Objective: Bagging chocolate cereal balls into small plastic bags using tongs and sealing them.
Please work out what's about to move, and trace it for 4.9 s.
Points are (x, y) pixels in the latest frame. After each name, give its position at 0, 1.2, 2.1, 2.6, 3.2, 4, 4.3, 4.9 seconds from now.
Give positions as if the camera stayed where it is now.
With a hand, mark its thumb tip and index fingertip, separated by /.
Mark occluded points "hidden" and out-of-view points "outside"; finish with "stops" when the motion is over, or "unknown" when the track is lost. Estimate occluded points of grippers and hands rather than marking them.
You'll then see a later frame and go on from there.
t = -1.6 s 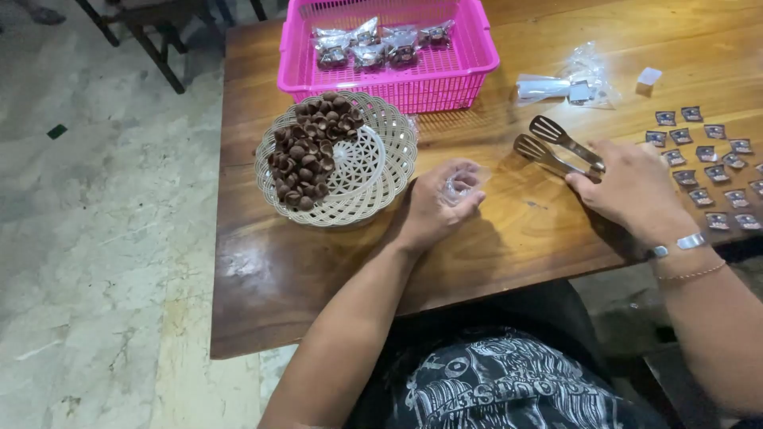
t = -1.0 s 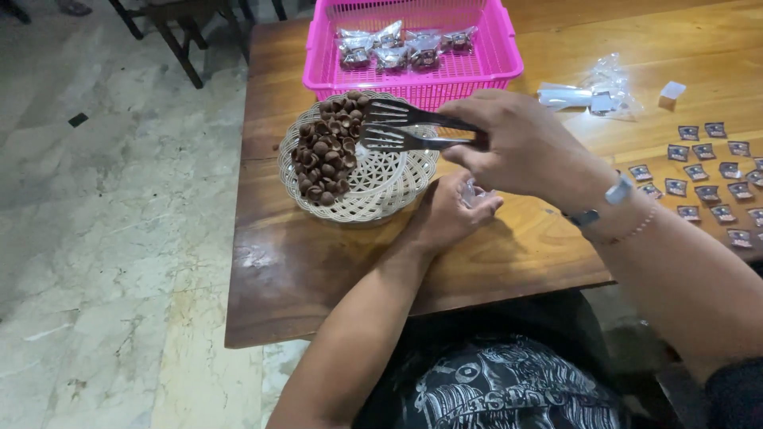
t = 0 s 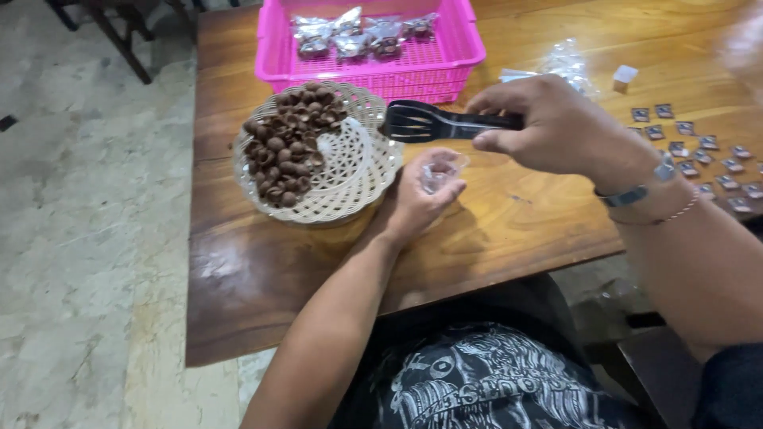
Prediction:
metal slotted tongs: (453, 123) (351, 135) (495, 137) (407, 130) (448, 120) (429, 91) (357, 73) (359, 97)
right hand: (474, 142)/(465, 120) (375, 151)/(367, 123) (520, 153)/(511, 131) (424, 156)/(422, 124) (471, 132)/(464, 119) (445, 118)/(444, 92) (373, 91)/(378, 62) (378, 103)/(384, 102)

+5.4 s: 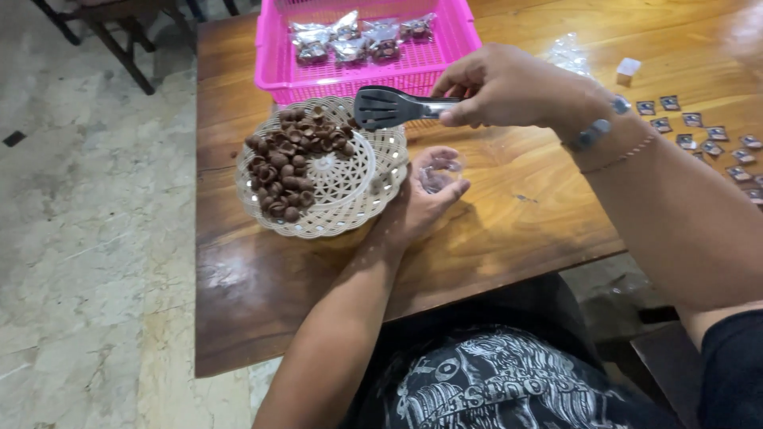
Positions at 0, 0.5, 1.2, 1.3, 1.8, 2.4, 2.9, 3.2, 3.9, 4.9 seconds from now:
metal slotted tongs: (411, 107) (501, 140) (497, 133) (483, 111) (379, 121) (380, 128) (454, 120) (486, 146) (565, 226) (551, 207)
chocolate cereal ball: hidden hidden hidden hidden hidden hidden hidden (451, 186) (485, 232) (485, 232)
chocolate cereal ball: hidden hidden hidden hidden hidden hidden hidden (402, 158) (451, 122) (451, 122)
left hand: (467, 182)/(458, 156) (468, 179)/(459, 152) (468, 181)/(454, 154) (468, 181)/(455, 161) (467, 180)/(453, 162) (468, 181)/(455, 157) (466, 178)/(450, 153) (459, 168)/(440, 148) (458, 169)/(444, 154) (464, 188)/(451, 159)
right hand: (440, 122)/(438, 120) (527, 155)/(513, 141) (522, 152)/(501, 126) (506, 132)/(494, 102) (400, 139)/(397, 108) (398, 140)/(400, 132) (477, 137)/(465, 123) (505, 165)/(495, 141) (581, 252)/(566, 208) (571, 234)/(554, 202)

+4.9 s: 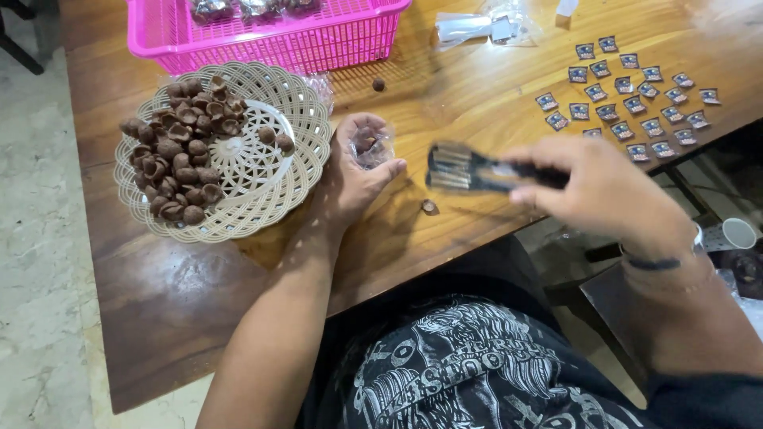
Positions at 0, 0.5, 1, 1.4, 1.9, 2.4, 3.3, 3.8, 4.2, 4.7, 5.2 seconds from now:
metal slotted tongs: (495, 173) (472, 140) (429, 64) (429, 85) (436, 112) (319, 119) (403, 99) (330, 110) (424, 121) (308, 84) (284, 94)
chocolate cereal ball: (429, 207) (414, 129) hidden hidden hidden hidden hidden hidden hidden hidden hidden
chocolate cereal ball: (267, 135) (267, 135) (267, 135) (267, 135) (267, 135) (267, 135) (267, 135) (284, 114) hidden hidden hidden
left hand: (401, 161)/(384, 128) (405, 167)/(381, 127) (400, 162)/(381, 127) (400, 162)/(382, 127) (399, 157)/(376, 121) (404, 154)/(393, 130) (402, 155)/(379, 119) (402, 153)/(374, 130) (396, 157)/(376, 121) (399, 152)/(375, 128) (398, 153)/(370, 108)
right hand: (517, 201)/(498, 167) (493, 164)/(480, 136) (447, 89)/(438, 64) (445, 101)/(441, 95) (460, 131)/(449, 102) (367, 122)/(341, 112) (428, 125)/(420, 88) (363, 121)/(346, 117) (447, 139)/(436, 115) (341, 115)/(331, 57) (314, 108)/(309, 83)

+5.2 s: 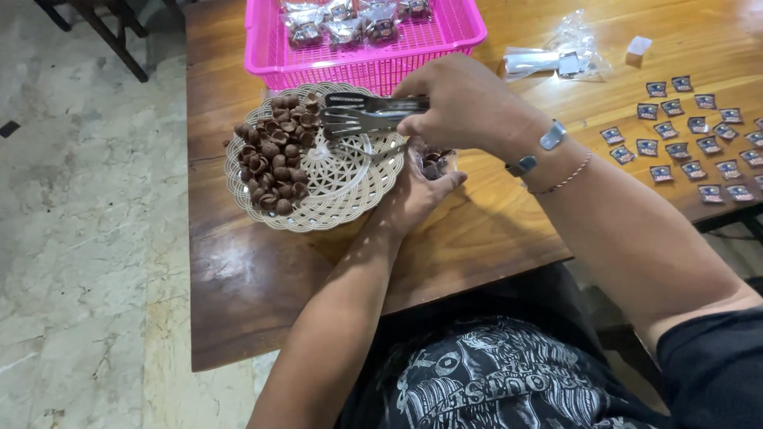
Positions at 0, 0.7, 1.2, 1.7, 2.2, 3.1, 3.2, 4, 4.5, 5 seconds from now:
metal slotted tongs: (376, 113) (498, 153) (488, 152) (495, 154) (545, 124) (589, 134) stops
small clear plastic bag: (436, 161) (426, 162) (429, 166) (429, 165) (434, 165) (476, 198) (476, 207) (460, 221) (472, 184) (474, 182)
left hand: (464, 172)/(440, 130) (464, 169)/(440, 138) (463, 170)/(439, 135) (462, 169)/(436, 133) (452, 160)/(444, 137) (466, 168)/(455, 177) (463, 168)/(452, 178) (471, 175)/(463, 176) (480, 214)/(470, 146) (481, 205)/(479, 157)
right hand: (398, 126)/(394, 105) (516, 178)/(505, 149) (507, 178)/(502, 153) (508, 178)/(500, 158) (549, 154)/(560, 129) (480, 161)/(479, 169) (480, 172)/(476, 179) (475, 208)/(475, 206) (475, 187)/(482, 181) (474, 189)/(476, 175)

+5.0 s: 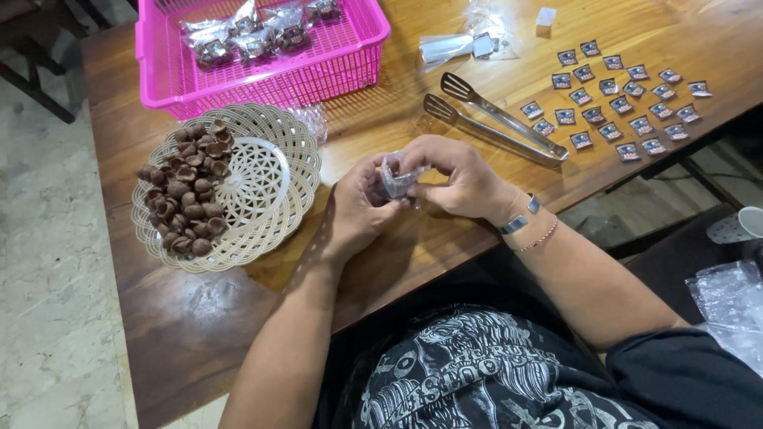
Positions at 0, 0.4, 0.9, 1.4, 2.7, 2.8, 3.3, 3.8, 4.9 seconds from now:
metal slotted tongs: (494, 119) (494, 119) (494, 119) (494, 119) (494, 119) (494, 119) (494, 119) (494, 119) (256, 139)
small clear plastic bag: (398, 181) (392, 183) (397, 179) (401, 185) (403, 179) (400, 176) (380, 179) (377, 168) (368, 171)
left hand: (411, 203)/(402, 155) (408, 201)/(397, 157) (404, 177)/(403, 154) (407, 208)/(396, 147) (408, 197)/(392, 150) (416, 203)/(399, 150) (408, 194)/(401, 173) (399, 188)/(390, 161) (390, 178)/(377, 159)
right hand: (399, 189)/(395, 175) (395, 191)/(391, 183) (392, 196)/(393, 183) (395, 179)/(398, 188) (401, 178)/(402, 171) (398, 180)/(399, 174) (383, 171)/(390, 180) (411, 138)/(401, 119) (306, 139)/(290, 127)

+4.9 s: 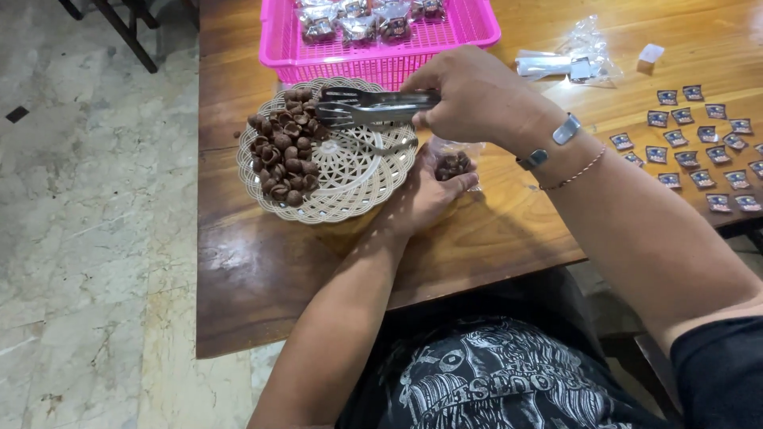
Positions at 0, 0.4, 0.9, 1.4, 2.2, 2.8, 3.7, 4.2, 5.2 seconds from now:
metal slotted tongs: (379, 107) (416, 95) (540, 105) (516, 90) (454, 85) (528, 88) (388, 87) (545, 85) (566, 104)
left hand: (476, 174)/(464, 155) (476, 174)/(469, 157) (473, 178)/(466, 138) (475, 177)/(467, 136) (472, 172)/(461, 133) (471, 172)/(459, 134) (469, 172)/(454, 130) (472, 171)/(461, 142) (472, 179)/(458, 132)
right hand: (414, 119)/(399, 106) (453, 113)/(441, 93) (585, 118)/(564, 95) (567, 109)/(551, 86) (496, 99)/(481, 82) (575, 111)/(554, 90) (421, 98)/(415, 96) (594, 99)/(577, 81) (595, 137)/(586, 122)

